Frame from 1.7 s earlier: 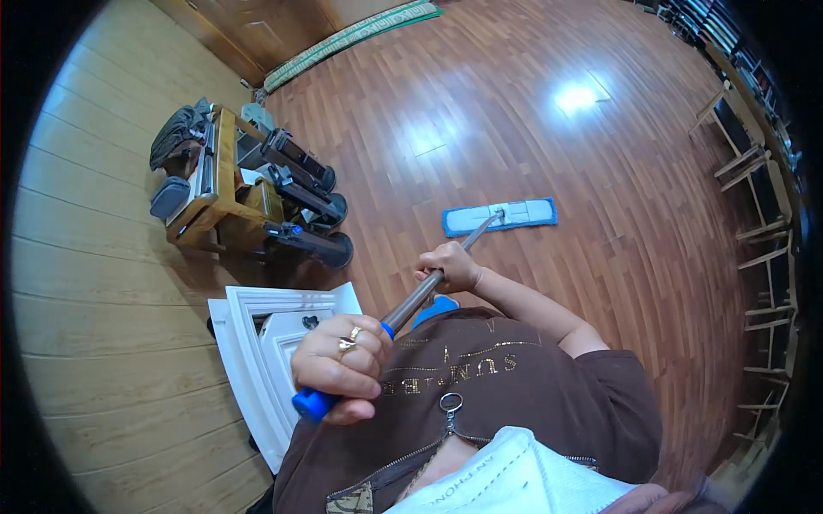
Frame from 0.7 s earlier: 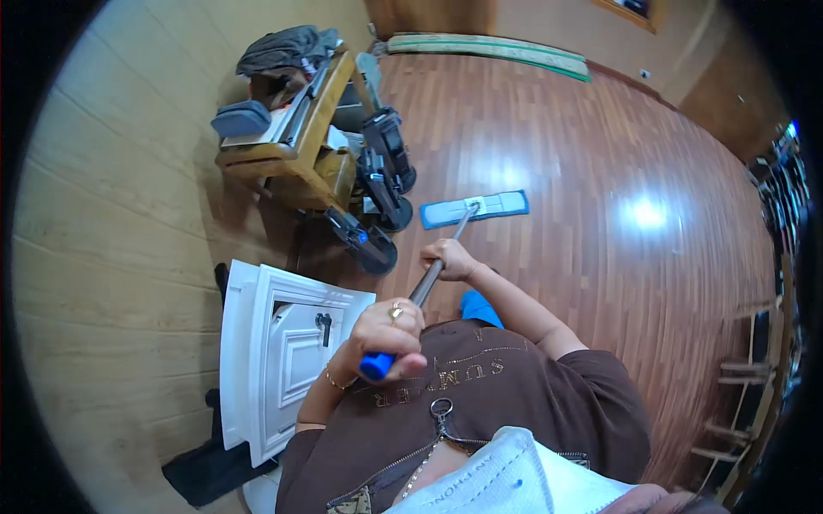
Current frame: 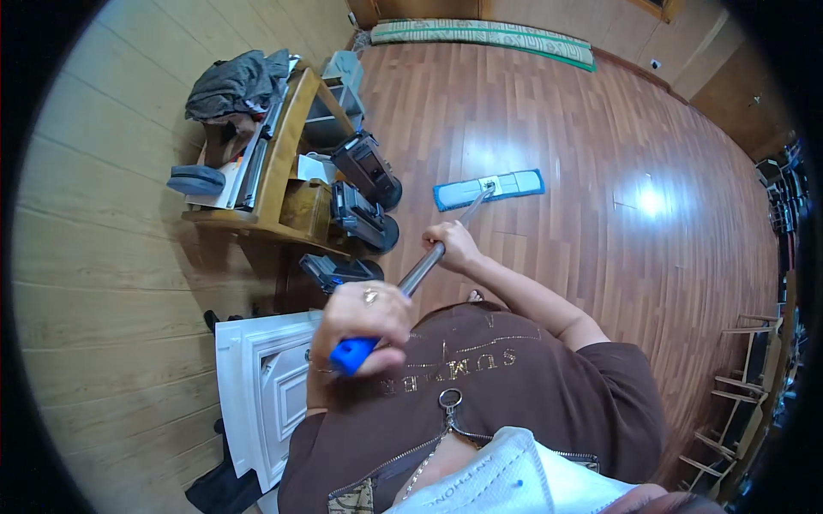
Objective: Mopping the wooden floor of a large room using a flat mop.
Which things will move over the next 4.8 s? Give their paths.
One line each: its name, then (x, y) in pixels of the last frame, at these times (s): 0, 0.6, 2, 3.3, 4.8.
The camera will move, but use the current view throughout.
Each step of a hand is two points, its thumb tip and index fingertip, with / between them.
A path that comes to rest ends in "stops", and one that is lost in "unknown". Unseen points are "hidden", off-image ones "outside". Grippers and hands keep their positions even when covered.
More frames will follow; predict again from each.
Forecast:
blue flat mop with metal handle: (489, 190) (502, 130) (544, 73) (632, 92) (658, 282)
left hand: (407, 360)/(400, 343) (469, 304)/(446, 281) (400, 15)/(420, 16) outside (678, 113)/(684, 126)
right hand: (430, 249)/(432, 245) (460, 206)/(465, 199) (460, 105)/(464, 104) (572, 84)/(579, 84) (636, 258)/(636, 260)

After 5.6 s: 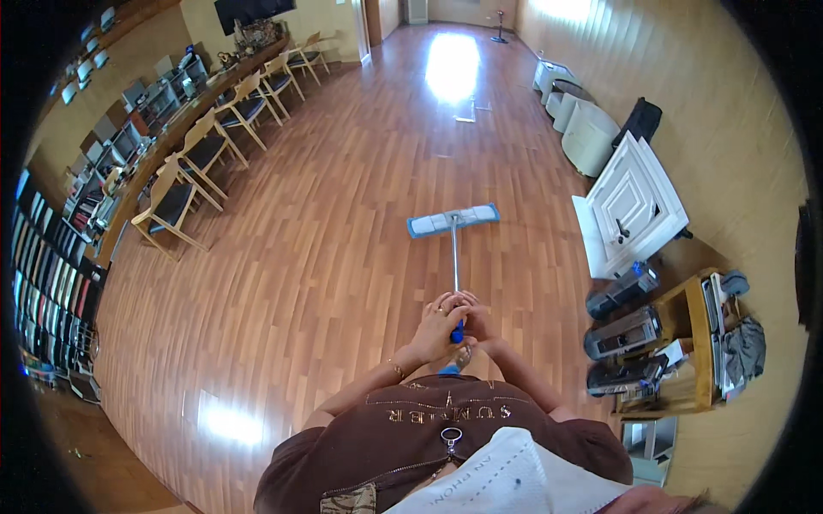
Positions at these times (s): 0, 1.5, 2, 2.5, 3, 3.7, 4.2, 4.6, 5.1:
blue flat mop with metal handle: (454, 221) (457, 165) (460, 164) (461, 137) (448, 134) (476, 123) (466, 107) (456, 100) (435, 91)
left hand: (470, 341)/(471, 308) (488, 235)/(487, 231) (522, 256)/(518, 251) (510, 208)/(503, 206) (470, 203)/(470, 199) (526, 202)/(522, 199) (508, 180)/(504, 176) (485, 159)/(482, 155) (464, 141)/(457, 140)
right hand: (453, 330)/(450, 304) (499, 231)/(502, 234) (584, 238)/(584, 241) (544, 173)/(550, 176) (489, 187)/(494, 184) (557, 142)/(567, 138) (531, 127)/(535, 130) (505, 108)/(511, 109) (492, 103)/(495, 103)

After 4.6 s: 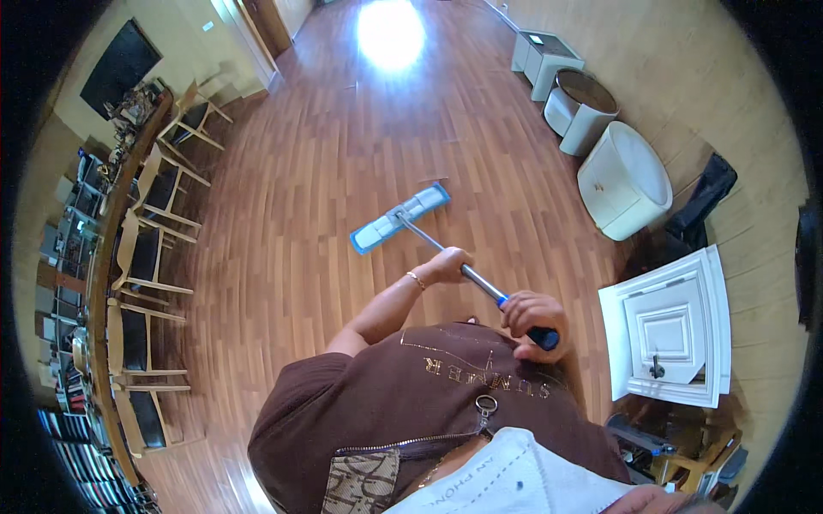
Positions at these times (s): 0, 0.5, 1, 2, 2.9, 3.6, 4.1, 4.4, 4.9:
blue flat mop with metal handle: (400, 217) (355, 198) (384, 127) (426, 81) (412, 62) (434, 63) (408, 51) (389, 37) (393, 35)
left hand: (466, 280)/(461, 273) (427, 248)/(417, 251) (441, 199)/(440, 197) (481, 164)/(481, 160) (455, 135)/(459, 134) (503, 134)/(502, 132) (489, 104)/(484, 104) (457, 83)/(448, 84) (444, 84)/(440, 84)
right hand: (515, 358)/(525, 340) (481, 295)/(489, 290) (486, 216)/(490, 213) (518, 114)/(532, 129) (483, 112)/(491, 112) (518, 56)/(533, 69) (514, 34)/(523, 39) (476, 26)/(482, 27) (475, 37)/(477, 36)

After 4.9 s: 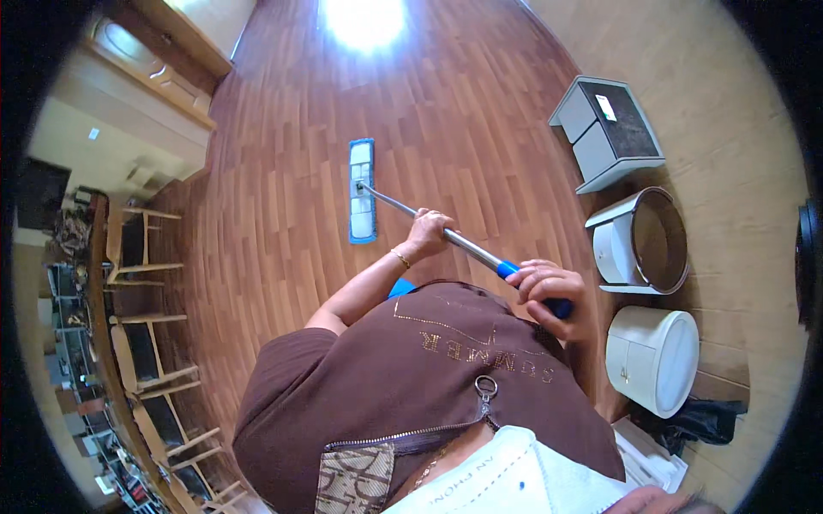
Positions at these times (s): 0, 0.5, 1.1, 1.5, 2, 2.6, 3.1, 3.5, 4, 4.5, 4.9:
blue flat mop with metal handle: (363, 189) (476, 177) (425, 129) (354, 122) (320, 115) (363, 117) (383, 73) (384, 44) (393, 47) (424, 35) (478, 44)
left hand: (454, 237)/(448, 237) (536, 289)/(534, 283) (514, 213)/(509, 210) (455, 179)/(447, 178) (400, 148)/(392, 144) (416, 166)/(411, 169) (376, 109)/(379, 98) (362, 70)/(336, 57) (349, 59)/(334, 58) (369, 36)/(358, 29) (393, 39)/(392, 32)
right hand: (528, 309)/(532, 308) (590, 422)/(605, 391) (567, 282)/(569, 257) (476, 228)/(470, 208) (388, 180)/(389, 173) (392, 190)/(364, 182) (356, 119)/(351, 110) (335, 100)/(333, 96) (360, 117)/(366, 113) (392, 83)/(403, 87) (440, 80)/(450, 85)

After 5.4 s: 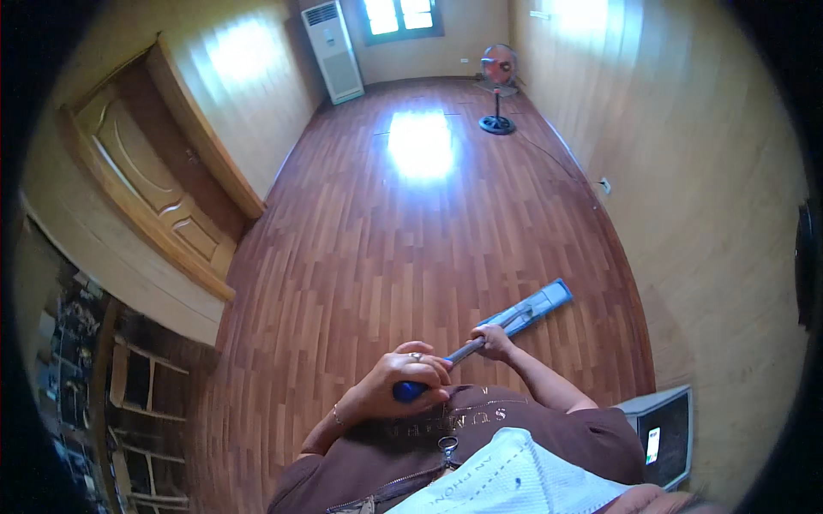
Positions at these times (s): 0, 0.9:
blue flat mop with metal handle: (523, 314) (421, 275)
left hand: (445, 402)/(441, 393) (432, 350)/(415, 350)
right hand: (466, 346)/(475, 344) (394, 332)/(395, 329)

